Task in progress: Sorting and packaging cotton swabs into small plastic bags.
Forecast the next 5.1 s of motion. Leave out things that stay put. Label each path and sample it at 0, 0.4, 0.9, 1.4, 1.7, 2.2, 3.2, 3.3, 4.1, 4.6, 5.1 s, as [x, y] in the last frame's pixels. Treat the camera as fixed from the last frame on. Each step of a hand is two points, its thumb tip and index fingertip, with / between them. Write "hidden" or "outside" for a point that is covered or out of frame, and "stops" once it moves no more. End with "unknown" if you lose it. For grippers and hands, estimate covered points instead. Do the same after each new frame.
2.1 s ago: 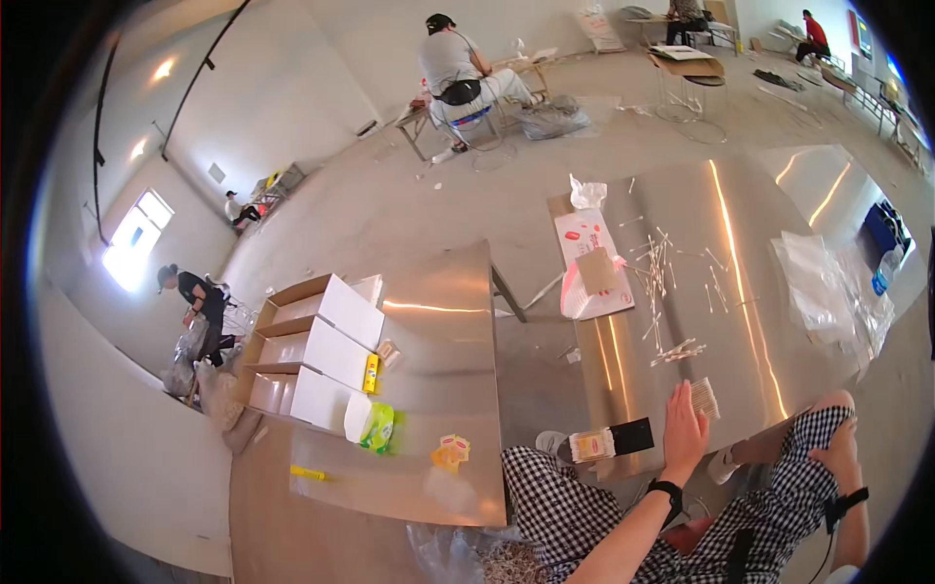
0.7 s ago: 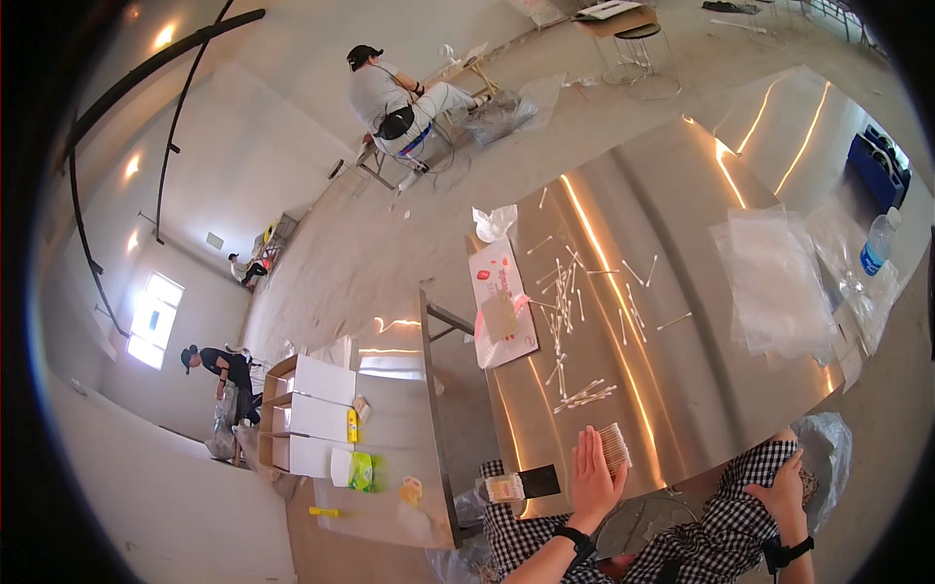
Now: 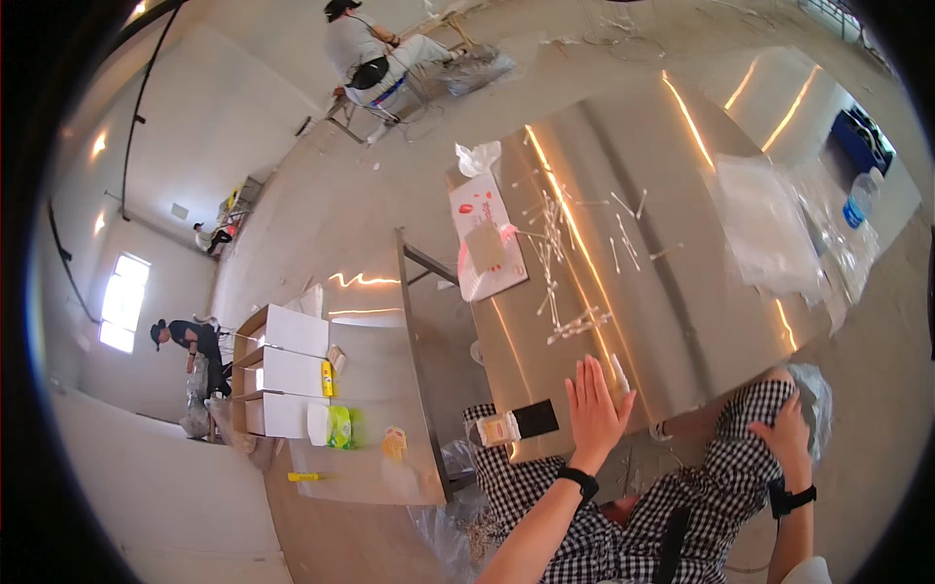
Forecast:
aligned row of cotton swabs: [614, 377] [604, 381] [600, 391] [602, 382] [608, 378] [607, 381] [608, 382] [608, 382] [611, 382] [611, 382] [601, 377]
left hand: [631, 392]/[591, 360] [613, 394]/[569, 362] [613, 408]/[584, 362] [632, 408]/[590, 362] [628, 395]/[590, 352] [554, 367]/[555, 340] [561, 393]/[557, 360] [565, 393]/[559, 360] [707, 561]/[745, 539] [578, 422]/[492, 386] [631, 405]/[587, 358]
right hand: [751, 427]/[798, 386] [669, 381]/[670, 340] [651, 349]/[645, 339] [662, 345]/[651, 340] [654, 343]/[644, 334] [631, 344]/[615, 329] [644, 363]/[626, 341] [644, 363]/[626, 341] [700, 324]/[672, 309] stops

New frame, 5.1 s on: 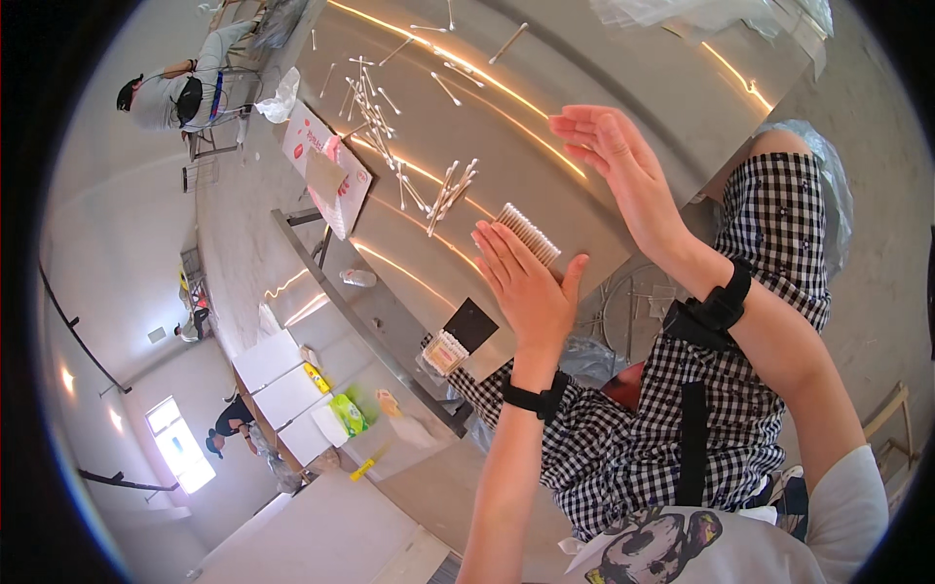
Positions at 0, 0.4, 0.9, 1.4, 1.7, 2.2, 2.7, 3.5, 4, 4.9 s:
small loose bunch of cotton swabs: [451, 194] [451, 194] [451, 194] [435, 164] [425, 169] [432, 152] [424, 164] stops
left hand: [585, 255]/[494, 225] [573, 245]/[486, 216] [566, 240]/[487, 213] [431, 183]/[422, 180] [403, 170]/[382, 167] [444, 172]/[423, 148] [573, 287]/[501, 267] [527, 409]/[517, 410] [526, 405]/[520, 410] [583, 352]/[581, 352]
right hand: [609, 116]/[563, 116] [585, 136]/[547, 136] [579, 138]/[546, 140] [592, 134]/[559, 134] [593, 135]/[559, 135] [596, 132]/[562, 135] [581, 140]/[553, 146] [733, 147]/[719, 110] [756, 232]/[798, 159] [757, 227]/[791, 152]

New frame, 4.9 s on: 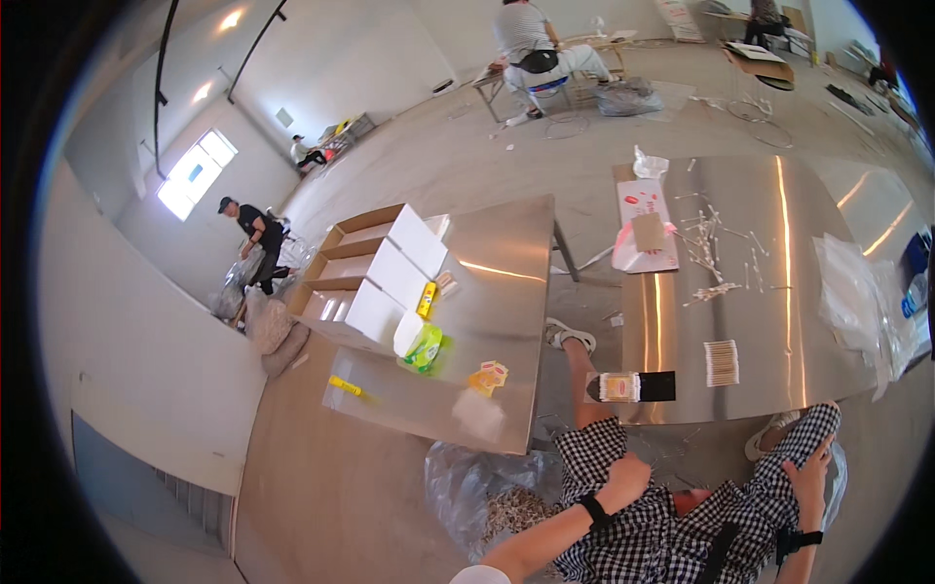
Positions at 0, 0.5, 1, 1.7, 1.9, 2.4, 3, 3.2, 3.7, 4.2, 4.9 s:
left hand: [637, 478]/[633, 478] [650, 492]/[645, 489] [570, 504]/[571, 491] [569, 508]/[570, 511] [563, 516]/[565, 516] [628, 494]/[611, 479] [618, 496]/[593, 509] [599, 479]/[580, 491] [582, 440]/[577, 452] [582, 389]/[577, 384] [573, 372]/[576, 368]

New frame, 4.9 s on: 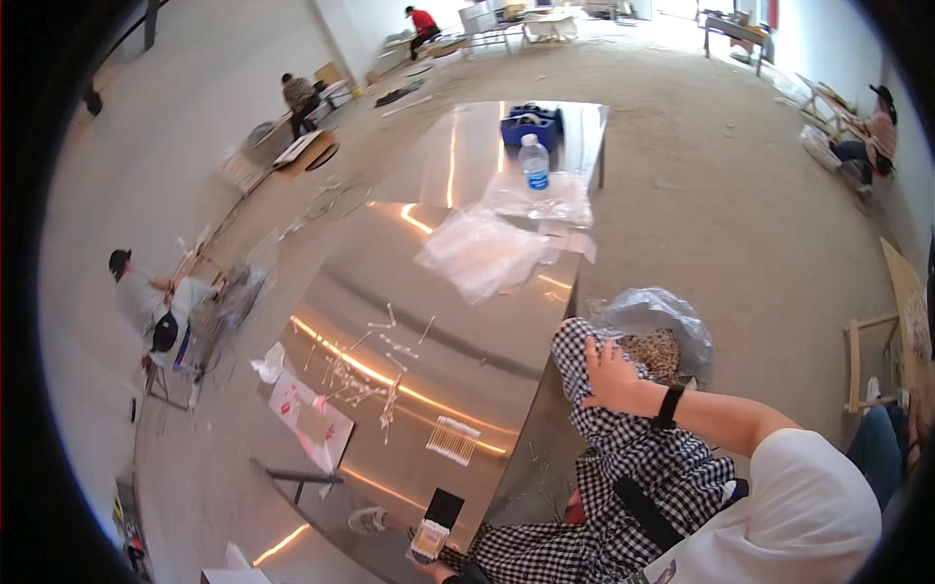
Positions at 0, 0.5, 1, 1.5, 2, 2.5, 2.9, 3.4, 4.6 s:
left hand: [420, 532]/[418, 526] [445, 503]/[441, 495] [452, 566]/[449, 560] [468, 579]/[447, 580] [503, 441]/[438, 435] [503, 447]/[438, 443] [503, 445]/[442, 441] stops
right hand: [582, 407]/[597, 342] [590, 407]/[601, 338] [609, 395]/[614, 323] [537, 401]/[521, 366] [487, 411]/[470, 406] [485, 413]/[470, 412] [487, 422]/[481, 426] [490, 422]/[488, 427] [490, 426]/[489, 430]

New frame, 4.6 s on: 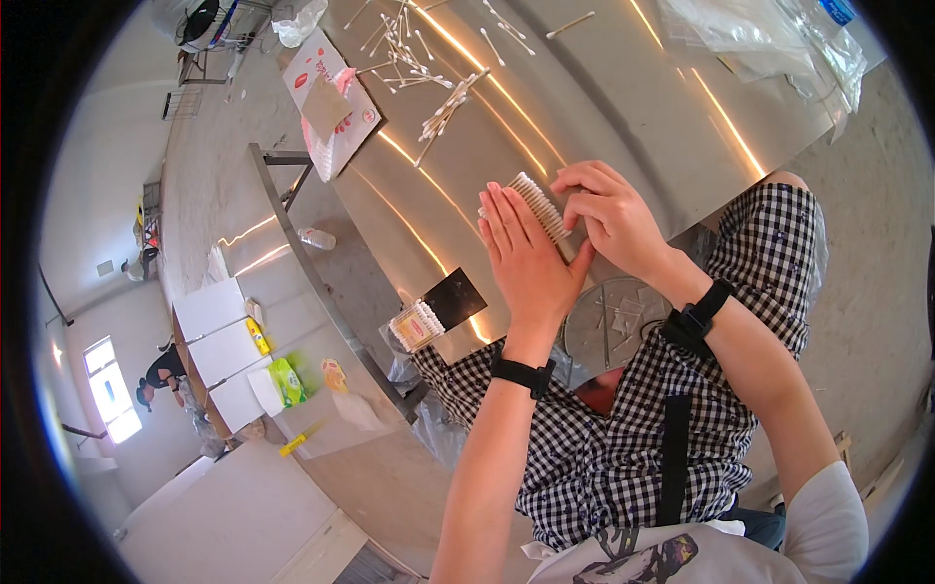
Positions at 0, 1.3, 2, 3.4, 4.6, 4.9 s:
right hand: [583, 214]/[579, 221] [583, 214]/[582, 220] [579, 215]/[582, 220] [583, 204]/[576, 212] outside unknown

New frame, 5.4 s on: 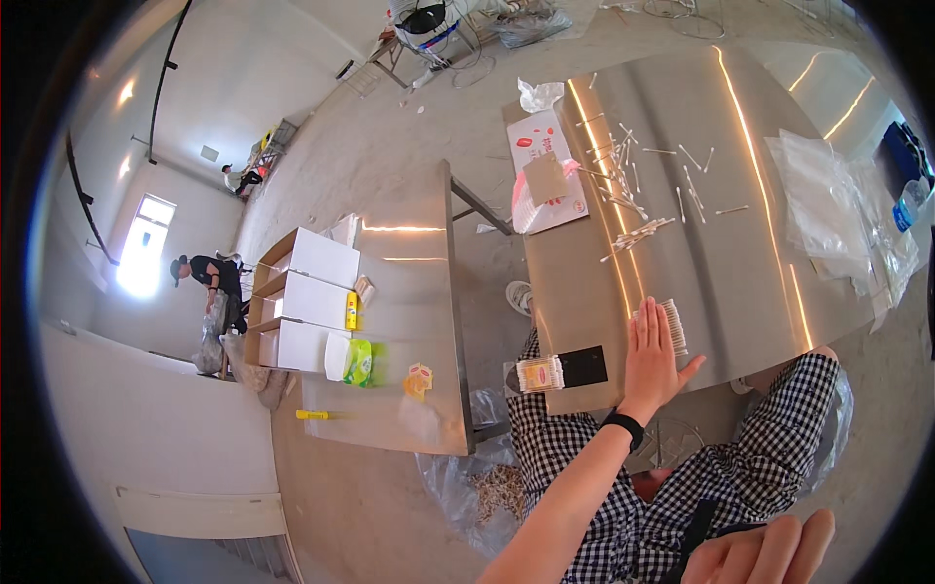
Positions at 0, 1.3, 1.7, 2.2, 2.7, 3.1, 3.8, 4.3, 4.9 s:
aligned row of cotton swabs: hidden [668, 327] [687, 325] [668, 334] [663, 328] stops
right hand: outside outside [663, 477]/[666, 447] [731, 345]/[720, 327] [712, 329]/[702, 328] [693, 341]/[689, 348] [696, 338]/[688, 340] stops

